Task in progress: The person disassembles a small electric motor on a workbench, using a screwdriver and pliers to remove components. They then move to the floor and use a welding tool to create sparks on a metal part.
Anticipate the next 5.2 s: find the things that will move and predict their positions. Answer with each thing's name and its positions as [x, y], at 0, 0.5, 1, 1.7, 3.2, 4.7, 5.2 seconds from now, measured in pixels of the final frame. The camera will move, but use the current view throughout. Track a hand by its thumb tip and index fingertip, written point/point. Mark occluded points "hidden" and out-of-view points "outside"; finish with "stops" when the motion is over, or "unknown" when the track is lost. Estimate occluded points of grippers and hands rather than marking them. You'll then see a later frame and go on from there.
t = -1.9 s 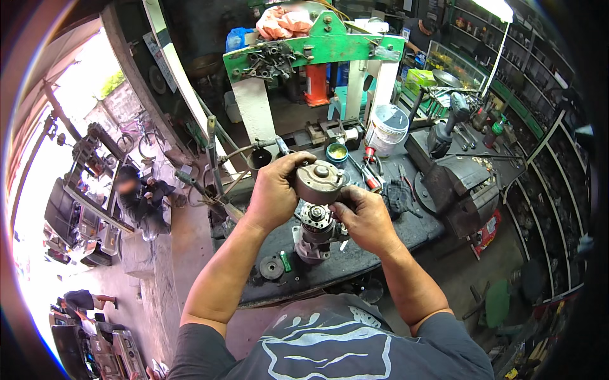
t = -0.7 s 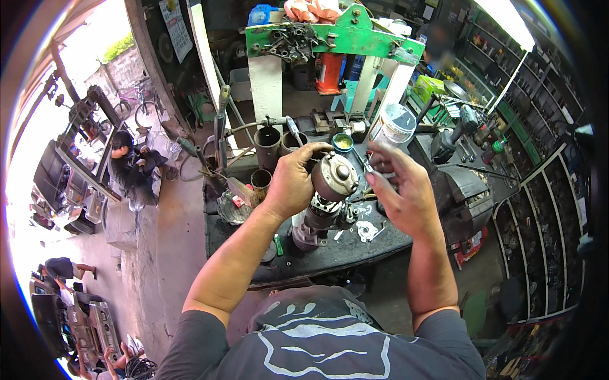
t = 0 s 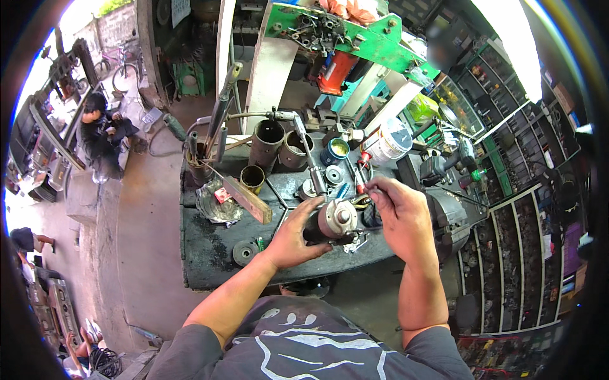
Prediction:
round metal motor end cap: [338, 218] [346, 230] [348, 232] [354, 233] [344, 234] [330, 218] [325, 213]
starter motor body: [315, 231] [292, 220] [299, 219] [318, 226] [299, 213] [325, 230] [326, 237]
thin metal rod: [360, 198] [367, 211] [350, 205] [360, 194] [361, 211] hidden hidden
left hand: [327, 249]/[319, 199] [340, 256]/[345, 207] [337, 258]/[349, 210] [326, 249]/[346, 227] [338, 259]/[348, 209] [337, 244]/[330, 197] [337, 238]/[324, 193]
right hand: [373, 194]/[372, 187] [378, 202]/[379, 194] [361, 221]/[371, 216] [381, 214]/[394, 217] [367, 216]/[368, 205] [353, 242]/[354, 243] [346, 235]/[345, 231]

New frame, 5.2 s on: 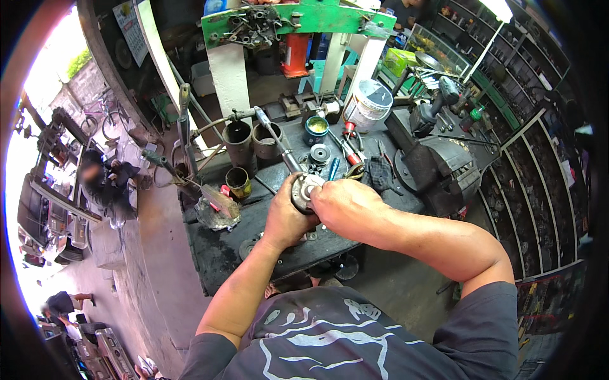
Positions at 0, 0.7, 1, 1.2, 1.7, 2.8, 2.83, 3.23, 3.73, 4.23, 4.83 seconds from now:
starter motor body: [304, 217] [308, 218] [308, 218] [309, 219] [315, 216] [314, 217] [316, 215] [315, 213] [314, 213] [318, 212] [320, 214]
large red-handled screwdriver: [350, 154] [350, 154] [350, 154] [350, 154] [350, 154] [350, 154] [350, 154] [350, 154] [350, 154] [354, 155] [415, 132]
dark checked rag: [382, 174] [382, 174] [382, 174] [382, 174] [382, 174] [382, 174] [382, 174] [371, 185] [384, 190] stops
left hand: [324, 215]/[300, 174] [324, 217]/[301, 181] [324, 217]/[296, 181] [320, 217]/[300, 194] [311, 211]/[301, 201] [302, 217]/[292, 213] [302, 218]/[294, 213] [307, 216]/[294, 216] [308, 217]/[294, 217] [314, 217]/[302, 209] [311, 217]/[304, 210]
right hand: [328, 210]/[328, 206] [315, 183]/[315, 179] [310, 185]/[311, 178] [308, 183]/[313, 179] [300, 186]/[303, 182] [359, 185]/[361, 183] [360, 185]/[362, 183] [362, 165]/[364, 157] [368, 168]/[370, 169] [353, 165]/[357, 165] [410, 123]/[423, 107]

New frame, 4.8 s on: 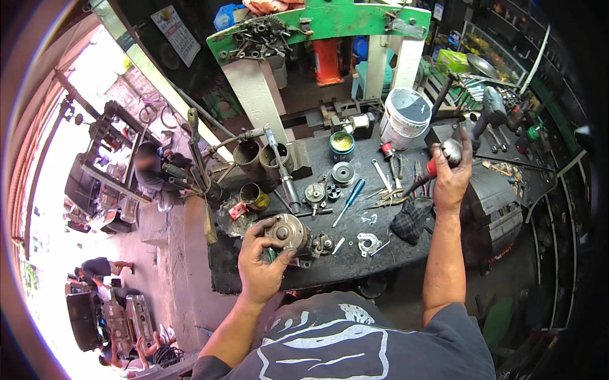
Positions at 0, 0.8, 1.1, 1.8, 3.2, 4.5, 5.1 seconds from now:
round metal motor end cap: [285, 233] [288, 233] [265, 247] [265, 247] [299, 227] [286, 235] [286, 235]
starter motor body: [304, 249] [283, 255] [273, 264] [273, 264] [294, 246] [285, 258] [285, 258]
large red-handled screwdriver: [433, 168] [209, 206] [203, 196] [227, 158] [268, 221] [255, 158] [256, 175]
left hand: [291, 251]/[285, 243] [294, 216]/[293, 202] [291, 216]/[270, 180] [270, 181]/[246, 138] [311, 250]/[284, 208] [287, 193]/[284, 185] [289, 206]/[291, 186]
right hand: [435, 152]/[456, 130] [222, 164]/[231, 114] [219, 168]/[218, 115] [257, 171]/[239, 108] [287, 225]/[290, 199] [246, 170]/[232, 126] [245, 180]/[233, 147]

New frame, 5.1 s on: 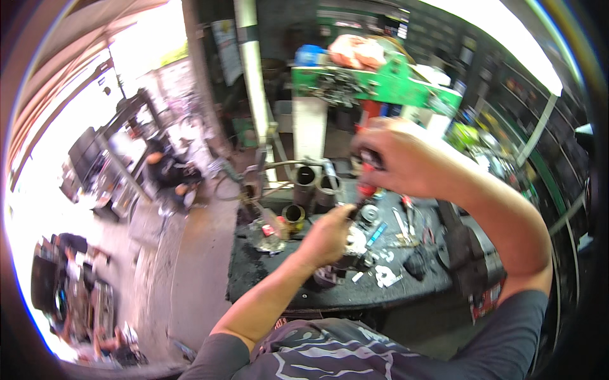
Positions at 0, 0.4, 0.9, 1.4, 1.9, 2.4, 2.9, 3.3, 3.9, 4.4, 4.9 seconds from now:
starter motor body: [333, 271] [333, 271] [333, 271] [333, 271] [333, 271] [333, 271] [333, 271] [319, 261] stops
large red-handled screwdriver: [367, 182] [376, 182] [366, 174] [363, 177] [366, 176] [369, 166] [362, 175] [378, 180] [375, 181] [381, 182] [381, 177]
left hand: [350, 223]/[353, 208] [366, 223]/[358, 197] [378, 196]/[374, 159] [364, 196]/[358, 160] [368, 196]/[361, 163] [372, 195]/[361, 160] [361, 198]/[348, 162] [363, 261]/[343, 222] [370, 256]/[354, 219] stops
right hand: [372, 181]/[366, 158] [376, 174]/[373, 145] [378, 181]/[367, 137] [365, 195]/[364, 156] [372, 192]/[364, 146] [370, 184]/[368, 139] [370, 187]/[354, 150] [386, 176]/[382, 136] [376, 181]/[384, 142] [395, 186]/[387, 146] [388, 178]/[387, 139]

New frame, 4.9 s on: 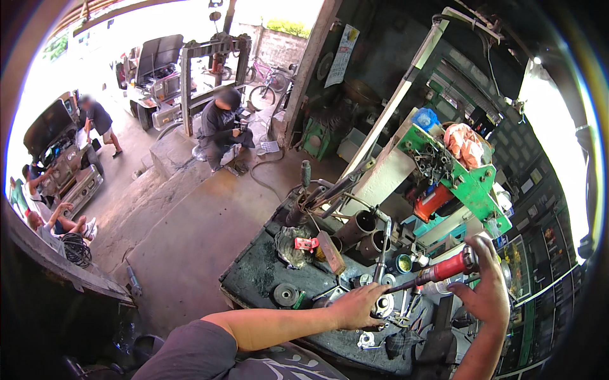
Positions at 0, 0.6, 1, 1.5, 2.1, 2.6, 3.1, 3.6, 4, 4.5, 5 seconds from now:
starter motor body: [341, 298] [338, 299] [341, 297] [342, 297] [342, 298] [343, 296] [336, 300] [340, 297] [342, 298] [366, 316] [371, 318]
large red-handled screwdriver: [445, 270] [440, 271] [437, 279] [437, 278] [434, 270] [442, 269] [434, 274] [431, 270] [434, 270] [460, 287] [427, 299]
left hand: [381, 321]/[388, 285] [380, 320]/[388, 284] [382, 319]/[387, 285] [381, 322]/[386, 287] [378, 323]/[383, 288] [379, 323]/[383, 288] [379, 324]/[383, 289] [381, 321]/[386, 286] [375, 327]/[379, 289] [375, 322]/[385, 285] [371, 318]/[382, 306]
right hand: [449, 273]/[468, 245] [450, 258]/[459, 249] [466, 257]/[469, 253] [464, 262]/[463, 250] [467, 265]/[449, 239] [472, 267]/[460, 235] [460, 261]/[457, 245] [468, 274]/[454, 246] [440, 256]/[444, 246] [480, 276]/[476, 252] [456, 283]/[466, 266]

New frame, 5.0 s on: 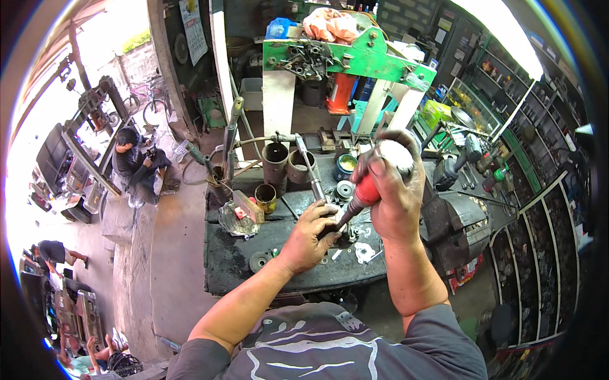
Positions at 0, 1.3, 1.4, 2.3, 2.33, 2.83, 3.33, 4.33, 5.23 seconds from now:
starter motor body: [335, 239] [296, 278] [296, 278] [313, 251] [314, 256] [314, 256] [314, 256] [314, 256] [321, 247]
large red-handled screwdriver: [367, 191] [366, 185] [367, 190] [344, 179] [346, 182] [367, 181] [366, 182] [380, 191] [359, 195]
left hand: [337, 238]/[338, 221] [368, 206]/[361, 165] [371, 211]/[364, 170] [356, 202]/[350, 168] [357, 203]/[352, 168] [386, 209]/[378, 164] [378, 210]/[370, 170] [378, 211]/[368, 164] [340, 243]/[329, 199]
right hand: [370, 162]/[376, 136] [376, 210]/[370, 148] [372, 216]/[353, 145] [350, 231]/[353, 227] [357, 225]/[362, 223] [403, 203]/[406, 138] [378, 202]/[362, 150] [391, 204]/[384, 162] [370, 213]/[359, 166]

